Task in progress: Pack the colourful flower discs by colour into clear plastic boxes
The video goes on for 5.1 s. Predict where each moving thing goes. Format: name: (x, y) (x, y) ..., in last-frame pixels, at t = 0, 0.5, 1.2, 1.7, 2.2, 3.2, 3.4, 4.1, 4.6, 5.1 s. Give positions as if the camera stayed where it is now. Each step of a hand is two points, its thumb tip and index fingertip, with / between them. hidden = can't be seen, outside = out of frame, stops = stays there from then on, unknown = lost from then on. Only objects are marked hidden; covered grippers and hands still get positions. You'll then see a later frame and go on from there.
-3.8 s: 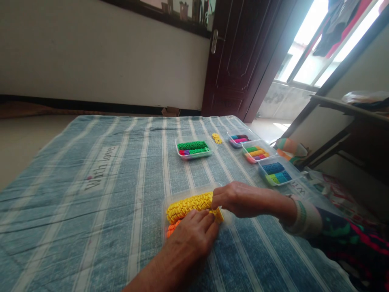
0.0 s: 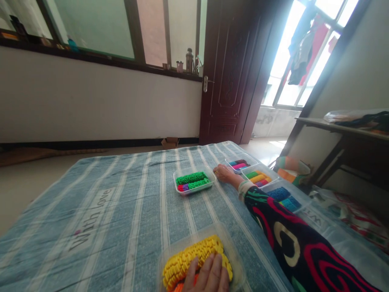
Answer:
small pile of yellow flower discs: hidden hidden (232, 214) (234, 218) (236, 219) (239, 222) stops
yellow flower disc: hidden hidden hidden hidden hidden hidden (240, 210) (239, 251) (230, 266) hidden

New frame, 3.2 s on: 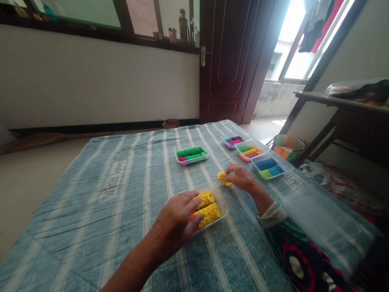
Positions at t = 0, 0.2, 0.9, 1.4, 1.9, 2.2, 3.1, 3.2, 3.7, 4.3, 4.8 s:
yellow flower disc: hidden (228, 174) (221, 198) (215, 208) hidden hidden hidden hidden hidden hidden hidden
left hand: (198, 214)/(205, 204) (199, 215)/(208, 207) (199, 213)/(206, 208) (197, 216)/(204, 212) (224, 236)/(224, 217) (222, 233)/(224, 211) (215, 216)/(215, 205) (216, 215)/(213, 203) (219, 213)/(214, 208) (218, 216)/(213, 215) (219, 214)/(214, 211)
right hand: (225, 178)/(225, 177) (227, 176)/(228, 176) (223, 195)/(221, 198) (224, 205)/(216, 215) (224, 182)/(220, 184) (224, 178)/(222, 181) (218, 207)/(219, 203) (217, 209)/(220, 206) (219, 209)/(223, 209) (215, 210)/(225, 213) (219, 208)/(228, 215)

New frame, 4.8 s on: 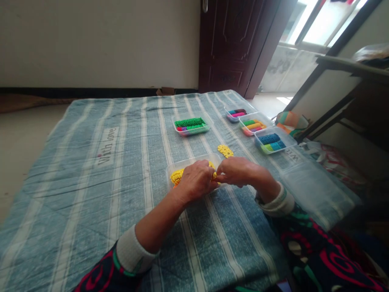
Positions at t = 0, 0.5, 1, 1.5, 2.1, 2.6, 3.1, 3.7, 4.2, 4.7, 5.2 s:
yellow flower disc: hidden hidden hidden hidden hidden hidden hidden hidden hidden (225, 155) (216, 162)
left hand: (216, 183)/(211, 180) (219, 181)/(214, 177) (220, 182)/(214, 178) (220, 182)/(214, 176) (203, 179)/(206, 178) (204, 187)/(211, 183) (202, 187)/(207, 190) (178, 180)/(183, 176) (158, 174)/(161, 174) (161, 178)/(164, 177) (163, 179)/(167, 178)
right hand: (217, 178)/(225, 184) (216, 177)/(226, 182) (216, 179)/(225, 184) (218, 180)/(226, 185) (218, 165)/(219, 169) (215, 162)/(214, 162) (225, 149)/(223, 149) (224, 157)/(228, 156) (225, 151)/(226, 151) (226, 153)/(227, 153) (220, 159)/(222, 163)

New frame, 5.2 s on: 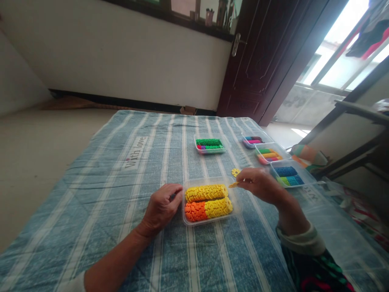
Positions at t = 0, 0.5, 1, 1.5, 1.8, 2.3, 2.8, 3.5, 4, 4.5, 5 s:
yellow flower disc: (233, 185) (224, 192) hidden hidden hidden hidden hidden hidden hidden hidden hidden
left hand: (182, 192)/(185, 191) (182, 193)/(186, 193) (183, 194)/(187, 195) (182, 194)/(186, 195) (182, 192)/(186, 193) (183, 192)/(186, 193) (178, 187)/(180, 187) (208, 207)/(215, 195) (211, 209)/(220, 196) (216, 210)/(226, 197) (203, 207)/(212, 194)
right hand: (238, 182)/(239, 186) (227, 187)/(229, 194) (238, 186)/(238, 197) (236, 195)/(227, 204) (239, 173)/(235, 176) (236, 176)/(235, 173) (237, 178)/(236, 182) (230, 183)/(225, 179) (222, 190)/(219, 174) (220, 188)/(220, 174) (223, 192)/(225, 171)

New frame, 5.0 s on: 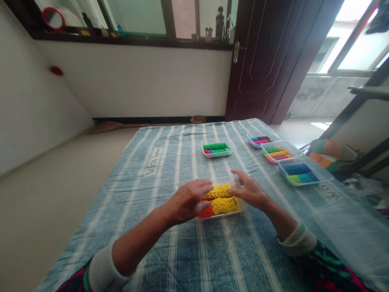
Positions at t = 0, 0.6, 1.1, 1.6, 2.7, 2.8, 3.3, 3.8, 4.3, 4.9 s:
left hand: (209, 204)/(217, 192) (221, 231)/(228, 212) (225, 228)/(232, 209) (211, 236)/(215, 210) (214, 228)/(212, 196) (214, 227)/(213, 195) (214, 228)/(215, 199) (211, 234)/(213, 205) (212, 230)/(212, 204) (233, 222)/(232, 193)
right hand: (229, 191)/(231, 172) (232, 199)/(229, 175) (231, 197)/(230, 175) (230, 195)/(231, 175) (231, 194)/(230, 175) (231, 194)/(230, 175) (231, 194)/(230, 175) (231, 194)/(230, 176) (231, 194)/(230, 176) (230, 186)/(229, 176)

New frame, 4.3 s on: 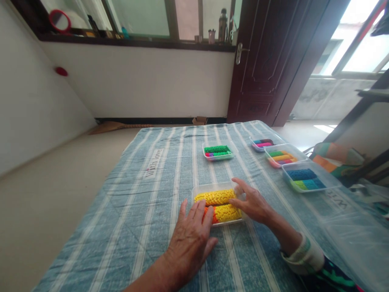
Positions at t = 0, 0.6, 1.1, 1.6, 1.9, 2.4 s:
left hand: (213, 238)/(213, 210) (235, 231)/(234, 199) (233, 230)/(233, 198) (227, 232)/(227, 200) (213, 224)/(211, 194) (196, 207)/(191, 192)
right hand: (233, 200)/(232, 180) (232, 191)/(231, 180) (231, 191)/(229, 182) (231, 190)/(229, 181) (235, 187)/(234, 181) (241, 199)/(239, 190)

